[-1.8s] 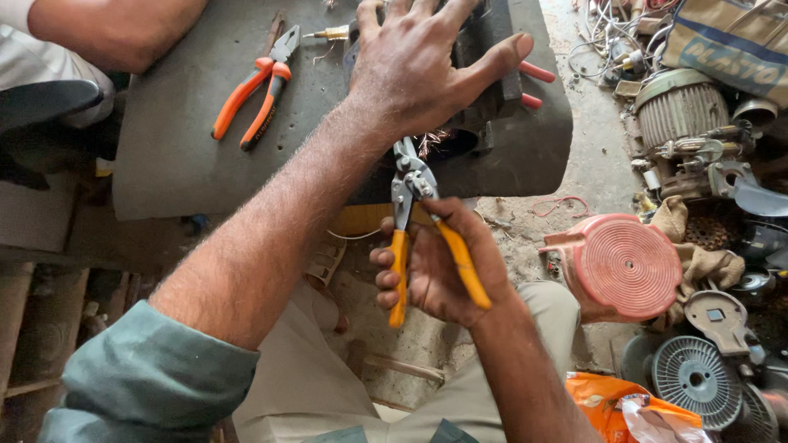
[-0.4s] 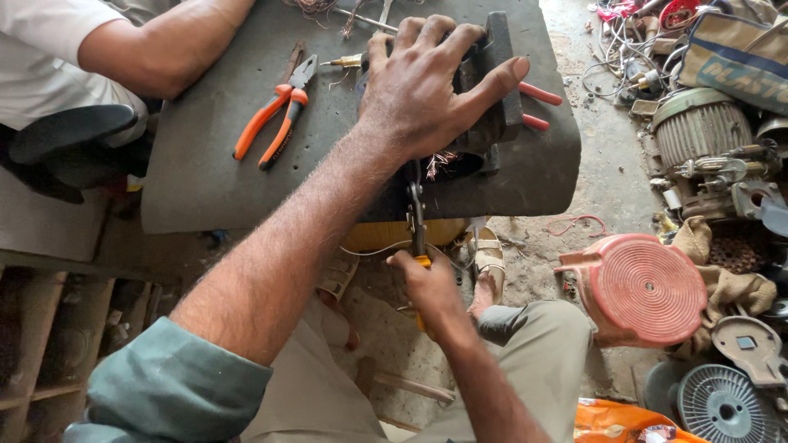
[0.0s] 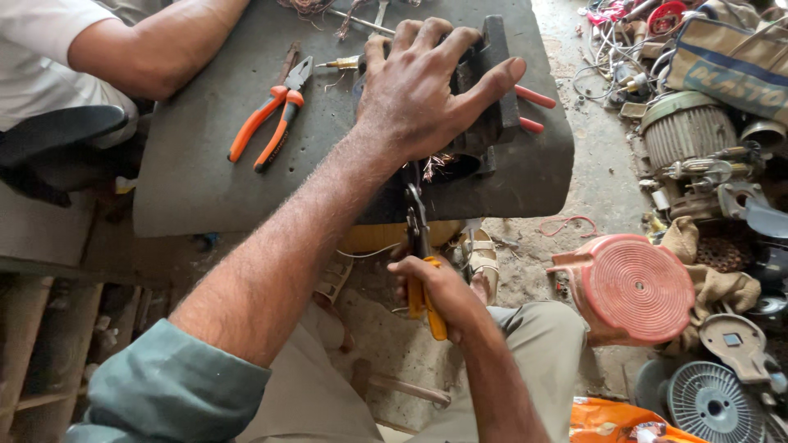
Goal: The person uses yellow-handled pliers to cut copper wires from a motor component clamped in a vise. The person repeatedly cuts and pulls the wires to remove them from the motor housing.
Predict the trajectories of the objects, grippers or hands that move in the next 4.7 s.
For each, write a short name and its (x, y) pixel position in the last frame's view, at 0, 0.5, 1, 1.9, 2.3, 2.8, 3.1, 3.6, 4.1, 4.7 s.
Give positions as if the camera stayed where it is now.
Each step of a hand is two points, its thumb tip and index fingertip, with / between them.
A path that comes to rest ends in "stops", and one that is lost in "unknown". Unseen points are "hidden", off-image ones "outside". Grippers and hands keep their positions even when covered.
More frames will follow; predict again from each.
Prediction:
yellow-handled cutting pliers: (420, 250) (407, 246) (410, 246) (417, 244) (420, 250) (408, 247) (405, 268) (409, 316) (410, 297) (408, 308)
left hand: (513, 85)/(472, 37) (512, 85)/(472, 38) (512, 84)/(472, 39) (511, 89)/(470, 38) (515, 88)/(473, 38) (511, 87)/(469, 39) (509, 88)/(469, 40) (451, 239)/(414, 180) (440, 203)/(405, 156) (448, 203)/(404, 161)
right hand: (396, 264)/(398, 268) (394, 262)/(383, 257) (387, 261)/(401, 277) (401, 262)/(426, 255) (407, 267)/(395, 270) (387, 264)/(392, 266) (383, 293)/(384, 292) (387, 329)/(409, 289) (393, 318)/(405, 293) (390, 310)/(402, 288)

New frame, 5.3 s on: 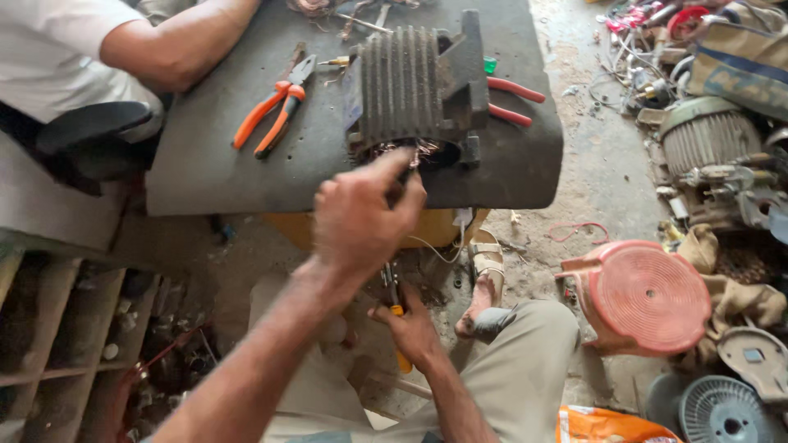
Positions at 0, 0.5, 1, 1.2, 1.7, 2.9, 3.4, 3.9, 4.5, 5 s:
yellow-handled cutting pliers: (393, 293) (396, 254) (395, 230) (397, 229) (407, 234) (398, 233) (397, 229) (395, 241) (400, 237) (403, 233)
right hand: (375, 311)/(387, 295) (383, 270)/(368, 253) (386, 240)/(374, 229) (380, 240)/(375, 232) (387, 243)/(389, 232) (378, 245)/(374, 236) (385, 238)/(380, 236) (381, 258)/(375, 252) (377, 255)/(381, 249) (382, 248)/(386, 245)

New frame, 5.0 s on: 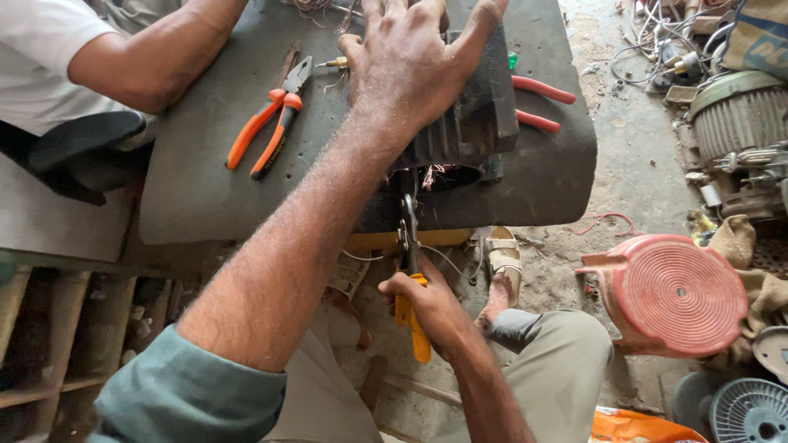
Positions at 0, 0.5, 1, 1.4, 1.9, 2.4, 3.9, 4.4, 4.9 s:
yellow-handled cutting pliers: (410, 261) (407, 259) (409, 299) (407, 316) (415, 308) (415, 306) (409, 268) (407, 258) (402, 257)
left hand: (493, 21)/outside (494, 19)/outside (498, 5)/outside (420, 246)/(415, 193) (365, 218)/(396, 164) (433, 235)/(389, 156) (480, 22)/outside unknown
right hand: (387, 284)/(391, 274) (385, 279)/(386, 275) (379, 326)/(392, 303) (377, 341)/(406, 289) (384, 332)/(433, 292) (390, 333)/(427, 290) (389, 287)/(381, 281) (392, 275)/(381, 265) (386, 276)/(378, 284)

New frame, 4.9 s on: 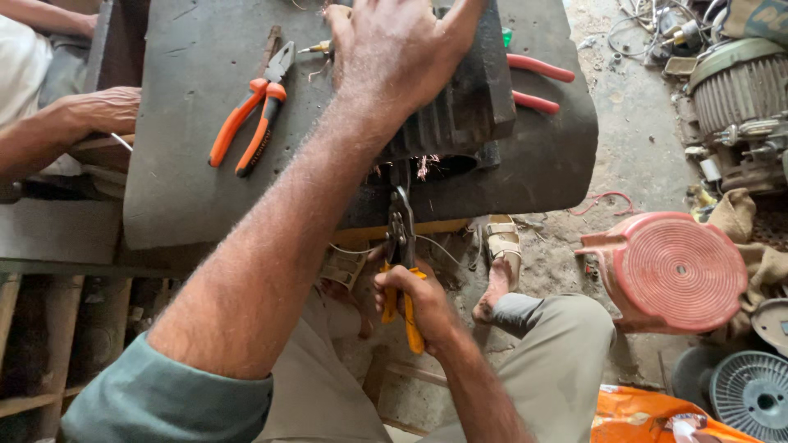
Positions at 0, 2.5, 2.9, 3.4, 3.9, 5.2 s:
yellow-handled cutting pliers: (401, 255) (405, 258) (401, 256) (423, 251) (436, 251) (427, 252)
right hand: (385, 275)/(378, 283) (383, 285)/(380, 268) (379, 290)/(380, 273) (410, 268)/(403, 273) (426, 269)/(429, 275) (409, 267)/(428, 268)

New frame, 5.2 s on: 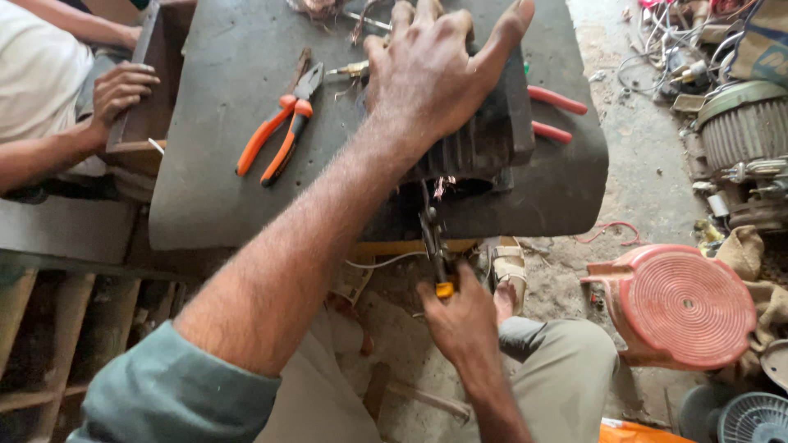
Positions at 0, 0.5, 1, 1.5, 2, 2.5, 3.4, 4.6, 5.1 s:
yellow-handled cutting pliers: (440, 268) (451, 265) (437, 268) (443, 267) (433, 272) (436, 276) (437, 261) (425, 320) (431, 315)
left hand: (513, 34)/(473, 20) (530, 28)/(466, 31) (515, 37)/(463, 24) (519, 32)/(462, 27) (516, 37)/(485, 13) (519, 39)/(503, 3) (518, 31)/(462, 31) (533, 57)/(501, 10) (419, 251)/(404, 182)
right hand: (421, 283)/(440, 284) (435, 288)/(441, 288) (421, 289)/(429, 300) (431, 280)/(461, 260) (425, 293)/(413, 282) (414, 293)/(422, 299) (417, 277)/(457, 246) (394, 335)/(422, 302) (406, 331)/(435, 297)

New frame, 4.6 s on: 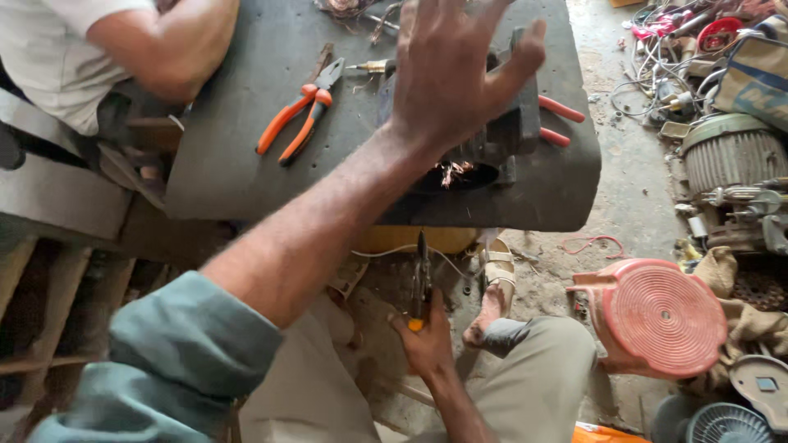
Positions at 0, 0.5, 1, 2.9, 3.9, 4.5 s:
yellow-handled cutting pliers: (420, 302) (425, 299) (427, 303) (420, 259) (418, 254) (408, 252)
left hand: (537, 51)/(511, 10) (421, 229)/(411, 165) (398, 214)/(407, 167) (499, 27)/(483, 3) (502, 26)/(488, 12) (503, 27)/(489, 11)
right hand: (390, 314)/(417, 285) (401, 312)/(430, 283) (404, 317)/(436, 289) (420, 272)/(390, 258) (405, 277)/(395, 262) (389, 259)/(380, 265)

